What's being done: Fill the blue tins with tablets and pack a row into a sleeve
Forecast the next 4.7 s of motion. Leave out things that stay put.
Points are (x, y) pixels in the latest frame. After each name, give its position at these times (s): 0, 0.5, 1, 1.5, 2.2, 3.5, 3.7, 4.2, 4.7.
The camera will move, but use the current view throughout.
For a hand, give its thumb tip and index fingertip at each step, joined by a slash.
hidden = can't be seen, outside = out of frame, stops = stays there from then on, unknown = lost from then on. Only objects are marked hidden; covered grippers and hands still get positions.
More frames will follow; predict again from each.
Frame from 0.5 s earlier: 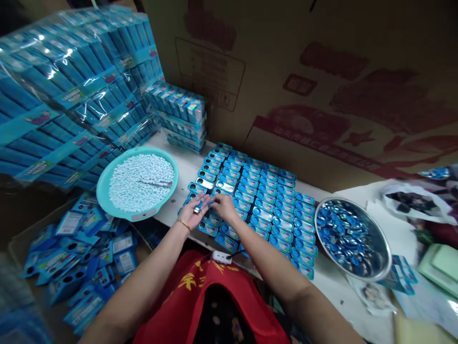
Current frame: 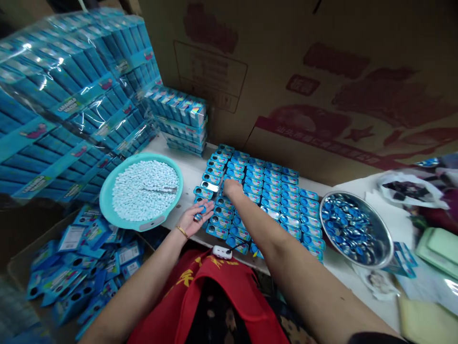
left hand: (204, 210)/(206, 201) (204, 209)/(207, 203) (194, 198)/(200, 201) (202, 202)/(208, 204) (195, 203)/(199, 204) (196, 210)/(198, 207) (205, 211)/(208, 206) (230, 237)/(229, 233) (246, 235)/(248, 234)
right hand: (224, 193)/(225, 186) (216, 204)/(215, 203) (220, 201)/(225, 193) (203, 211)/(200, 211) unknown

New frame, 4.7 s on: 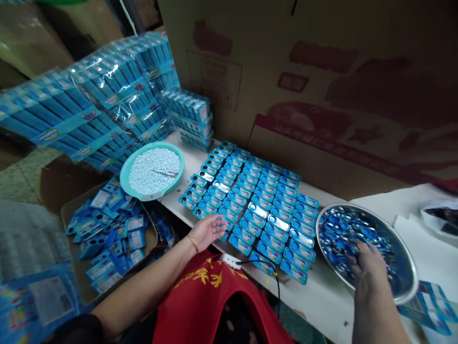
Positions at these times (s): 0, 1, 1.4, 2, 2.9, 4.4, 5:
handful of round blue caps: (360, 250) (190, 184) (178, 183) (169, 196) (161, 209) (169, 207) (162, 206)
left hand: (218, 215)/(223, 216) (195, 176)/(198, 178) (180, 174)/(184, 174) (172, 186)/(176, 187) (167, 200)/(171, 201) (174, 195)/(178, 198) (166, 196)/(169, 198)
right hand: (354, 236)/(359, 235) (194, 176)/(192, 172) (205, 205)/(204, 203) (197, 204)/(198, 204) unknown

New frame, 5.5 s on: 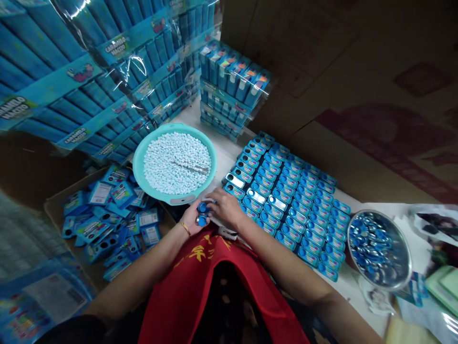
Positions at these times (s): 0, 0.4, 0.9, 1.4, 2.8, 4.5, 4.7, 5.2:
handful of round blue caps: (203, 214) (203, 214) (196, 215) hidden (194, 214) (191, 224) (192, 228) (201, 217)
right hand: (211, 203)/(206, 199) (228, 194)/(226, 192) (223, 194)/(217, 189) unknown

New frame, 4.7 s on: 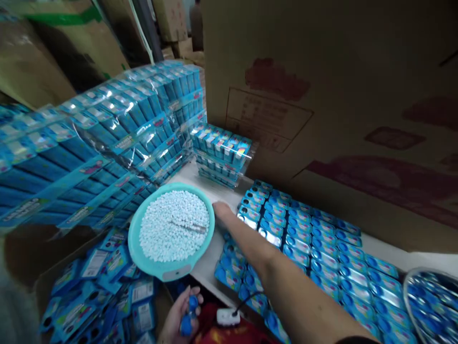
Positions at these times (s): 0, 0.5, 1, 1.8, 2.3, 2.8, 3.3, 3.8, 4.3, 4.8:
handful of round blue caps: (189, 315) (199, 299) (215, 261) (220, 245) (227, 232) (229, 232) (226, 229) (227, 230) (227, 229) (232, 223)
left hand: (192, 286)/(196, 286) (203, 276)/(207, 277) (219, 248)/(223, 241) (222, 228)/(227, 225) (226, 219)/(232, 219) (232, 225)/(233, 220) (229, 219)/(229, 219) (232, 218)/(229, 216) (231, 218)/(231, 216) (232, 215)/(235, 214)
right hand: (212, 207)/(213, 205) (246, 209)/(246, 204) (231, 227)/(227, 222) (246, 201)/(247, 194) (231, 238)/(224, 234) (253, 193)/(251, 190) (251, 195)/(250, 189) (242, 200)/(242, 199) (257, 186)/(256, 183) (254, 189)/(256, 183)

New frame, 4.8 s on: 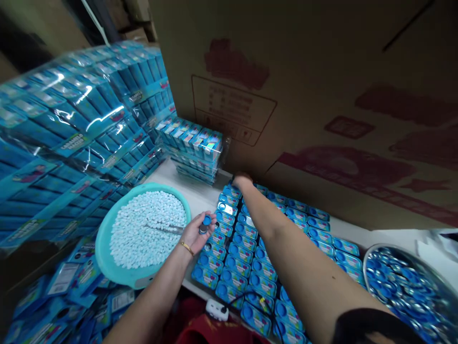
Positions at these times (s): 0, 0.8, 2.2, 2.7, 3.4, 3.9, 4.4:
few round blue caps: hidden hidden hidden hidden (391, 306) (340, 321) (220, 297)
left hand: (206, 215)/(209, 214) (207, 213)/(212, 210) (183, 262)/(189, 255) (191, 280)/(195, 273) outside (278, 332)/(288, 333) (218, 275)/(222, 280)
right hand: (232, 186)/(235, 180) (240, 180)/(240, 176) unknown

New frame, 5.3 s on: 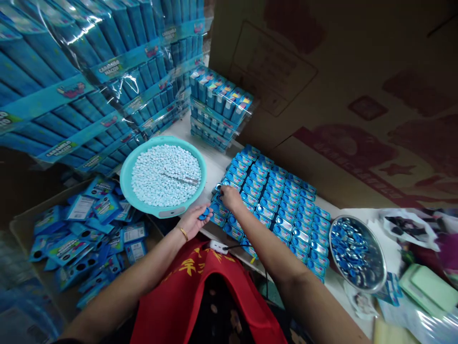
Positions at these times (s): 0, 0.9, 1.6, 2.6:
left hand: (208, 207)/(210, 204) (203, 206)/(205, 203) (231, 208)/(240, 216) (154, 204)/(149, 194)
right hand: (222, 196)/(221, 191) (222, 187)/(222, 183) (225, 232)/(223, 220) (293, 305)/(285, 294)

